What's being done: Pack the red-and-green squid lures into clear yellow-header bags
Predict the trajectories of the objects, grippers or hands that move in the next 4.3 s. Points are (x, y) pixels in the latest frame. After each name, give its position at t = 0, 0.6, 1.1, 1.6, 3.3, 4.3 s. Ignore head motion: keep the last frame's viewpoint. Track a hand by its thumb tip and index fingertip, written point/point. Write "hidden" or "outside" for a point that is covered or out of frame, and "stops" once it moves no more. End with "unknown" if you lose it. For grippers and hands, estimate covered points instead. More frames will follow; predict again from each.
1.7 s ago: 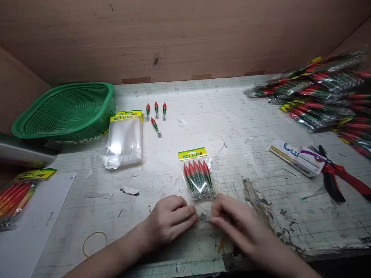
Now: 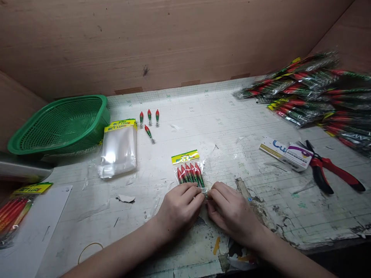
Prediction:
filled yellow-header bag of squid lures: (189, 173) (189, 177) (191, 179) (190, 178) (349, 25) hidden
left hand: (202, 198)/(206, 200) (186, 217)/(192, 214) (178, 203)/(184, 208) (182, 194)/(180, 201) (117, 184)/(127, 179) (171, 207)/(152, 175)
right hand: (210, 197)/(210, 206) (222, 220)/(208, 215) (215, 197)/(213, 204) (210, 189)/(210, 198) (267, 77)/(271, 74) (170, 176)/(164, 153)

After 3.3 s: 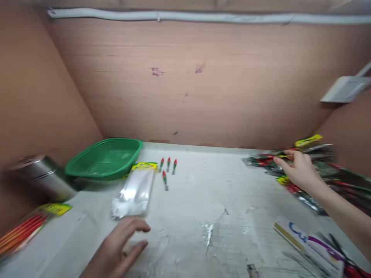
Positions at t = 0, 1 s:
left hand: (133, 231)/(140, 228) outside/(156, 228)
right hand: (264, 163)/(268, 158) (173, 236)/(172, 205)

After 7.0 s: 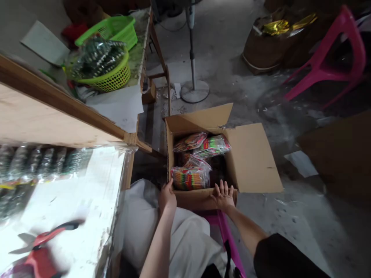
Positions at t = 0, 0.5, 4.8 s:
left hand: (168, 189)/(171, 179) (166, 190)/(170, 179) (173, 152)/(170, 142)

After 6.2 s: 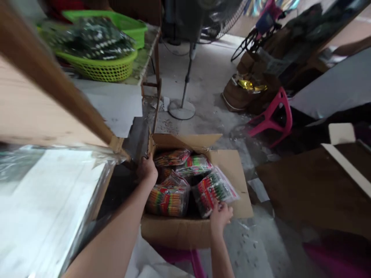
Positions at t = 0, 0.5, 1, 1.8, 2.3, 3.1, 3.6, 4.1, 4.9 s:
open cardboard box: (187, 188) (180, 266) hidden hidden hidden hidden hidden hidden hidden
large clear bag of Fortune lure packs: (214, 192) (296, 271) hidden hidden hidden hidden hidden hidden hidden
left hand: (149, 163)/(149, 156) (201, 238)/(197, 207) unknown
right hand: (215, 196)/(215, 203) outside/(355, 264) unknown

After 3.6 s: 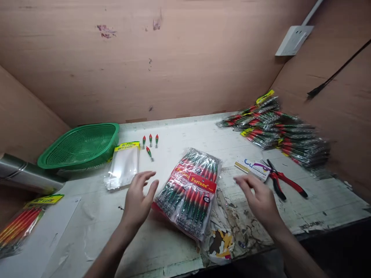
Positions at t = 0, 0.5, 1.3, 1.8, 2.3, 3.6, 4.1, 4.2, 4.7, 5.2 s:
large clear bag of Fortune lure packs: (189, 192) (189, 189) (219, 136) (208, 172) (206, 170) (216, 166) (217, 170) (229, 173) (206, 170) (225, 179)
left hand: (160, 178)/(158, 174) (190, 145)/(189, 148) (182, 123)/(179, 120) (179, 204)/(178, 204) (201, 202)/(199, 208) (184, 180)/(185, 188) (186, 181)/(181, 193) (181, 183)/(175, 196) (172, 203)/(163, 217) (217, 200)/(220, 189)
right hand: (234, 180)/(232, 185) (218, 158)/(220, 165) (259, 158)/(250, 164) (212, 219)/(209, 214) (203, 203)/(201, 210) (189, 179)/(185, 178) (207, 152)/(208, 157) (224, 130)/(226, 137) (248, 114)/(241, 123) (265, 134)/(259, 136)

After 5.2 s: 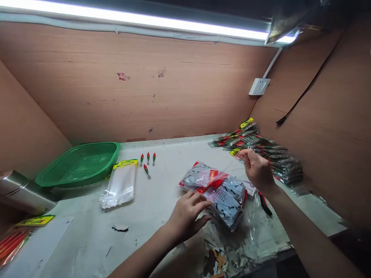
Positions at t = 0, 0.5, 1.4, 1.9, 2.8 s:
large clear bag of Fortune lure packs: (214, 193) (218, 193) (220, 198) stops
small red-header lure pack: hidden hidden (201, 187) (193, 205) (178, 164)
left hand: (209, 214)/(211, 203) (211, 198)/(215, 197) (188, 199)/(196, 191) (175, 224)/(185, 217) (172, 156)/(169, 157)
right hand: (242, 154)/(240, 156) (249, 163)/(245, 166) (213, 173)/(218, 181) (208, 183)/(202, 186) (188, 154)/(188, 157)

